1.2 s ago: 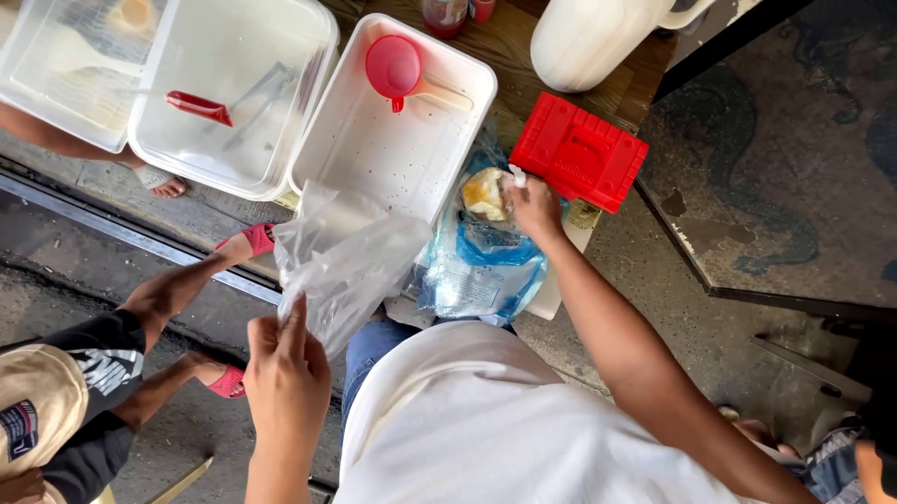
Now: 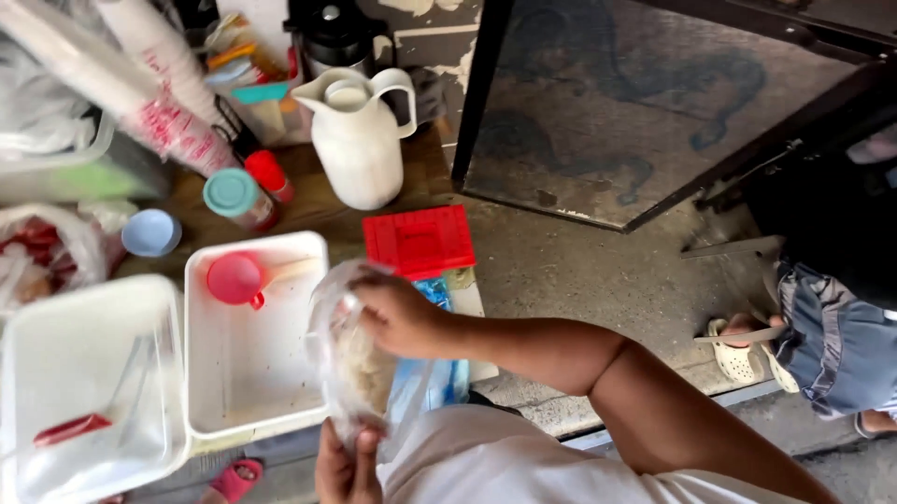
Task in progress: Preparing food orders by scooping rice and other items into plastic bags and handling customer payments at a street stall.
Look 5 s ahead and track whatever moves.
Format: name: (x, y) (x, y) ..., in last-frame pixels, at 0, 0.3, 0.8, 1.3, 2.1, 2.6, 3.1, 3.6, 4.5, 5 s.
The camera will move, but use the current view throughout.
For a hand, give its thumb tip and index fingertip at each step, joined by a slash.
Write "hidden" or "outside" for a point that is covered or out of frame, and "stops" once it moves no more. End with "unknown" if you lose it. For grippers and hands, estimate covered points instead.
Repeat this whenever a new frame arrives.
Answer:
clear plastic carrier bag: (350, 350) (292, 402) outside outside outside (201, 395) (173, 347) (88, 363) hidden hidden
small bag of rice and egg: (364, 367) (363, 423) outside outside (189, 480) (226, 410) (199, 369) (119, 392) hidden hidden
folded purple banknote: hidden hidden hidden hidden hidden hidden (65, 386) (65, 386) (146, 356) (303, 247)
left hand: (366, 430)/(369, 423) (201, 427)/(208, 431) outside outside outside (203, 466)/(219, 459) outside outside (118, 483)/(125, 492) (98, 455)/(104, 461)
right hand: (362, 307)/(343, 314) (348, 370)/(342, 367) (195, 478)/(208, 473) outside outside/(74, 435) (185, 378)/(178, 354) (127, 314)/(127, 308) (75, 332)/(39, 326) (141, 351)/(115, 350) (281, 236)/(272, 233)

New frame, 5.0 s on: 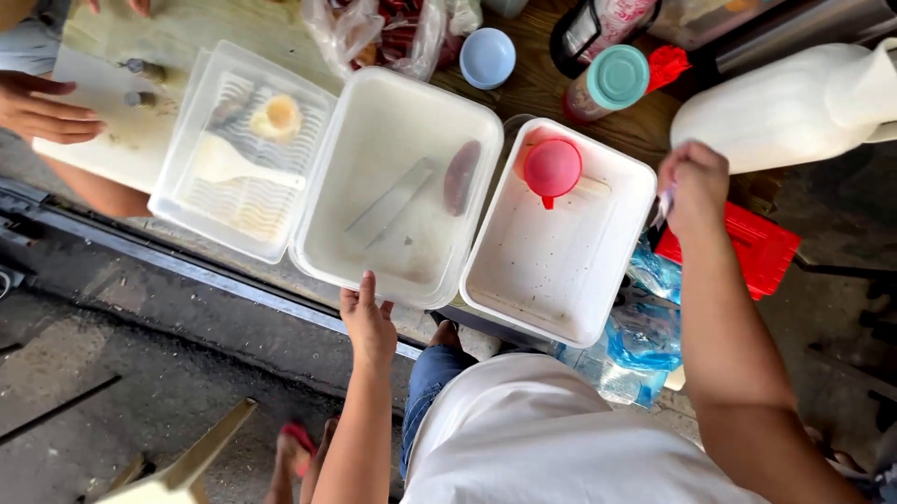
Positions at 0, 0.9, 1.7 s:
folded purple banknote: (663, 206) (566, 263) hidden
red plastic measuring cup: (552, 167) (548, 177) (537, 195)
left hand: (369, 272)/(363, 274) (357, 260)/(350, 257) (365, 260)/(365, 260)
right hand: (651, 179)/(645, 171) (553, 217)/(553, 221) (562, 200)/(563, 191)

